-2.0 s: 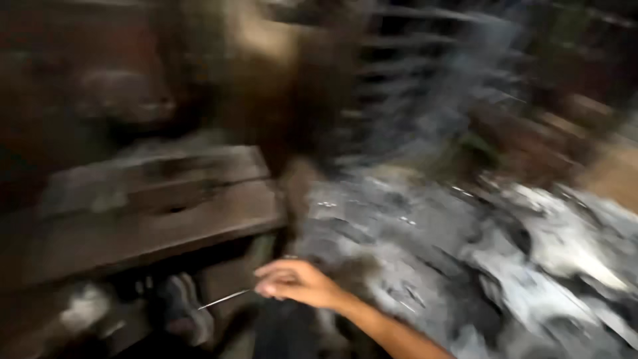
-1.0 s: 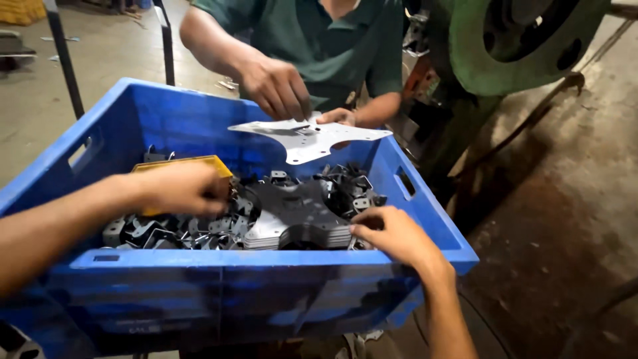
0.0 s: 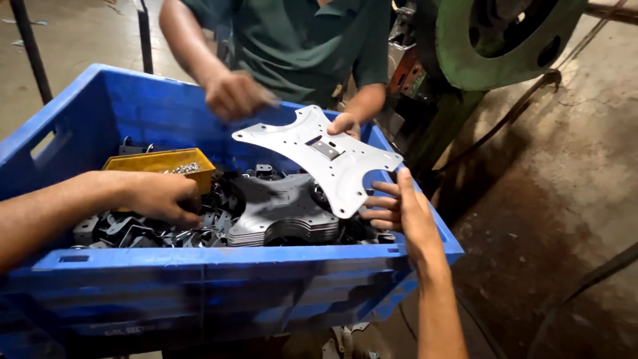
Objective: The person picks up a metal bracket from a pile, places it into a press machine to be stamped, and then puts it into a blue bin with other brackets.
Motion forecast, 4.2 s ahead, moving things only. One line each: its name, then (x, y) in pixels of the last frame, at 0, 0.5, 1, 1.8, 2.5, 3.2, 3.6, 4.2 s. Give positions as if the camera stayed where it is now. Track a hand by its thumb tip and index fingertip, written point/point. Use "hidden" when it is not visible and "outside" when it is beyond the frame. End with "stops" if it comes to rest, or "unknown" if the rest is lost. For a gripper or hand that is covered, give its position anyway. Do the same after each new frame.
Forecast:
grey X-shaped metal bracket plate: (323, 151) (383, 162) outside outside outside outside outside outside
left hand: (199, 224)/(188, 221) (209, 245)/(195, 240) unknown
right hand: (403, 172)/(376, 186) (430, 196)/(419, 196) outside outside outside outside outside outside

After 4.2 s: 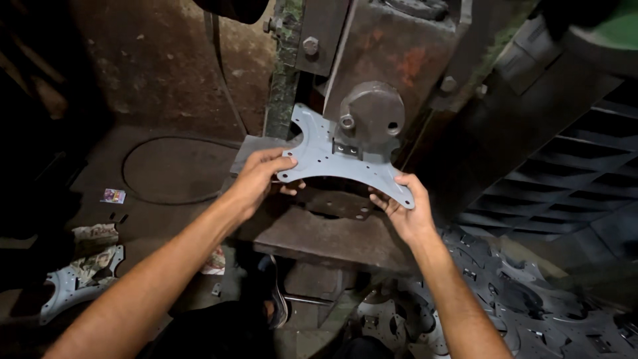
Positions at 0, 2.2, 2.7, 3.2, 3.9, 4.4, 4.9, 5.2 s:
right hand: (402, 176)/(382, 171) outside unknown

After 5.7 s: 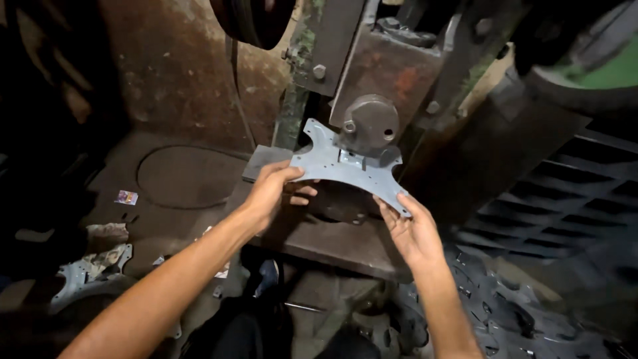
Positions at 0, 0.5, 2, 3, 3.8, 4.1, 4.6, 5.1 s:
grey X-shaped metal bracket plate: (350, 164) (352, 152) (354, 160) outside hidden hidden hidden hidden
left hand: (298, 170)/(309, 169) (303, 152)/(315, 156) (298, 152)/(308, 161) (338, 354)/(348, 348) unknown
right hand: (401, 196)/(390, 189) (406, 180)/(394, 175) (412, 185)/(396, 183) outside outside (307, 335)/(296, 316) unknown

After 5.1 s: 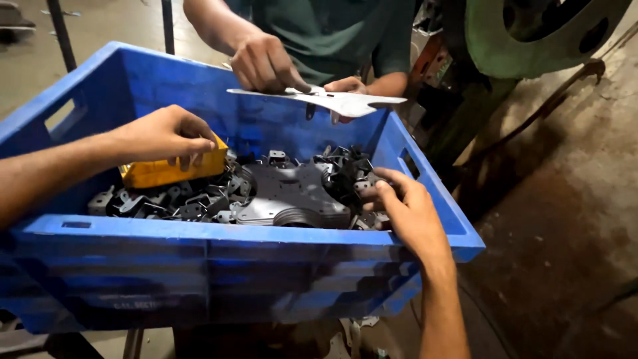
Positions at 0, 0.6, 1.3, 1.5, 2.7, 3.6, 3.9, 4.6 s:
grey X-shaped metal bracket plate: (321, 99) (321, 99) (321, 99) (321, 99) (372, 141) outside outside outside
left hand: (214, 144)/(213, 149) (208, 152)/(211, 149) (199, 190)/(206, 185) (197, 191)/(205, 187) (206, 214)/(217, 210) (406, 313)/(405, 313) outside outside
right hand: (379, 184)/(373, 171) (386, 179)/(376, 170) (380, 186)/(375, 176) (379, 188)/(375, 178) (408, 183)/(397, 178) outside outside outside

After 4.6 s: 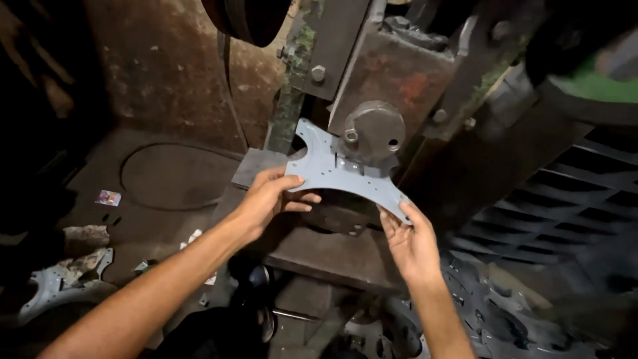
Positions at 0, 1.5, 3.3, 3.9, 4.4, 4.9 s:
grey X-shaped metal bracket plate: (348, 170) (343, 177) outside hidden hidden hidden
right hand: (405, 205)/(395, 194) (400, 202)/(390, 193) outside outside outside unknown

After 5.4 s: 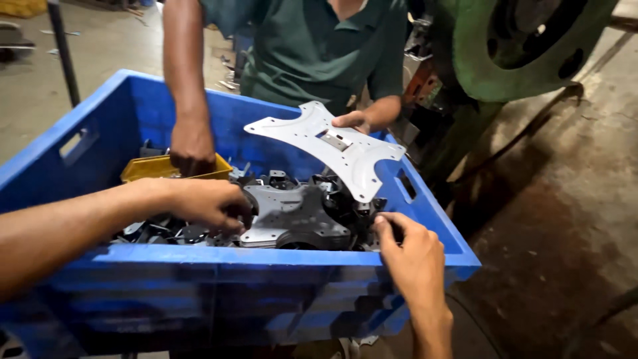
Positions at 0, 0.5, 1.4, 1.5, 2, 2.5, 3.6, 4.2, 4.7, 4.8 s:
grey X-shaped metal bracket plate: (333, 145) (333, 145) (333, 145) (333, 145) (380, 186) outside outside outside outside outside
left hand: (238, 230)/(244, 227) (251, 204)/(253, 205) (239, 183)/(253, 188) (252, 157)/(265, 171) (312, 159)/(319, 174) outside outside outside stops
right hand: (379, 218)/(381, 214) (381, 212)/(382, 207) (411, 205)/(395, 202) (427, 201)/(398, 202) (425, 240)/(414, 231) outside outside outside outside outside

